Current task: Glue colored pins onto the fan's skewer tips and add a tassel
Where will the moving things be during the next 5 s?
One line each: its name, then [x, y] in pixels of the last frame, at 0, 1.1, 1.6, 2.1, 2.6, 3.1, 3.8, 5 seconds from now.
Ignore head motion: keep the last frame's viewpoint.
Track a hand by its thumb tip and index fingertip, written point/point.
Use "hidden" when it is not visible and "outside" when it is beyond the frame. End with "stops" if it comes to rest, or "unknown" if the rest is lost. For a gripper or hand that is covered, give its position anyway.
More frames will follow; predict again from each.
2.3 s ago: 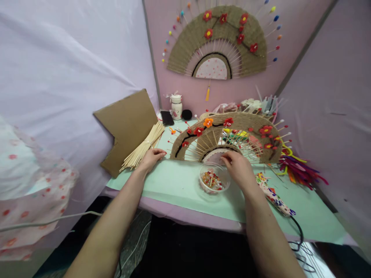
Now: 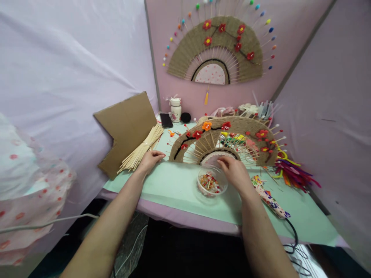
right hand: [219, 161]/[217, 161] [224, 143]/[222, 143] stops

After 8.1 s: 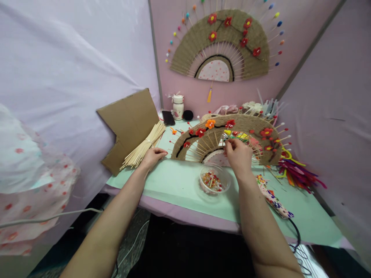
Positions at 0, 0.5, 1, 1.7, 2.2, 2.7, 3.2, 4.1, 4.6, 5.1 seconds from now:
floral patterned glue gun: [272, 198] [272, 198] [272, 198] [272, 198] [272, 198] [272, 198] [269, 188] [283, 188] [218, 193] [213, 192]
white-headed pin: hidden hidden hidden hidden hidden hidden [224, 181] [193, 168] [190, 173] [189, 176]
left hand: [170, 154]/[167, 154] [169, 153]/[166, 153] [166, 148]/[165, 148] [182, 163]/[182, 159] [221, 181]/[223, 184] [217, 180]/[221, 183] [216, 181]/[217, 184] [193, 168]/[190, 166] [191, 173]/[188, 171] [189, 175]/[186, 176]
right hand: [227, 142]/[225, 142] [228, 142]/[225, 142] [229, 142]/[226, 140] [229, 166]/[226, 166] [258, 191]/[254, 189] [272, 194]/[267, 193] [274, 195]/[270, 194] [277, 194]/[269, 193] [218, 203]/[215, 210] [211, 202]/[205, 208]

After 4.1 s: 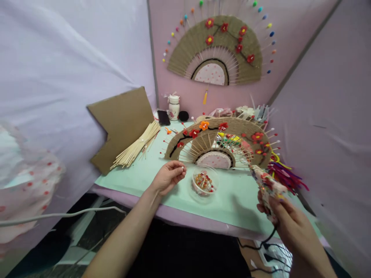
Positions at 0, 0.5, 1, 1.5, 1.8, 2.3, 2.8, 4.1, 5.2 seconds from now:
floral patterned glue gun: [269, 190] [205, 194] [200, 194] [200, 193] [200, 193] [200, 193] [200, 193] [257, 193] [262, 202]
white-headed pin: [184, 169] [182, 174] [181, 177] [181, 178] [181, 178] [181, 179] [181, 179] [154, 157] [152, 162]
left hand: [184, 169]/[182, 167] [182, 174]/[180, 172] [180, 175]/[177, 177] [180, 177]/[178, 177] [180, 177]/[178, 177] [180, 177]/[178, 177] [179, 177]/[178, 177] [157, 158]/[153, 157] [153, 158]/[149, 159]
right hand: [263, 195]/[256, 194] [208, 204]/[204, 211] [201, 203]/[195, 209] [200, 204]/[193, 201] [199, 203]/[193, 201] [199, 203]/[192, 201] [198, 202]/[193, 201] [258, 194]/[266, 181] [217, 142]/[217, 141]

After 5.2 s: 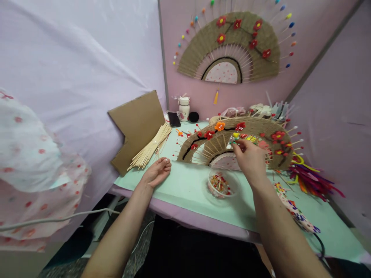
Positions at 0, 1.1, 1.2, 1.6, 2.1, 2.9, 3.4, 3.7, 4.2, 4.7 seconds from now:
white-headed pin: [168, 164] [168, 158] [168, 158] [170, 155] [170, 155] [171, 155] [172, 155] [172, 155] [171, 155] [169, 155]

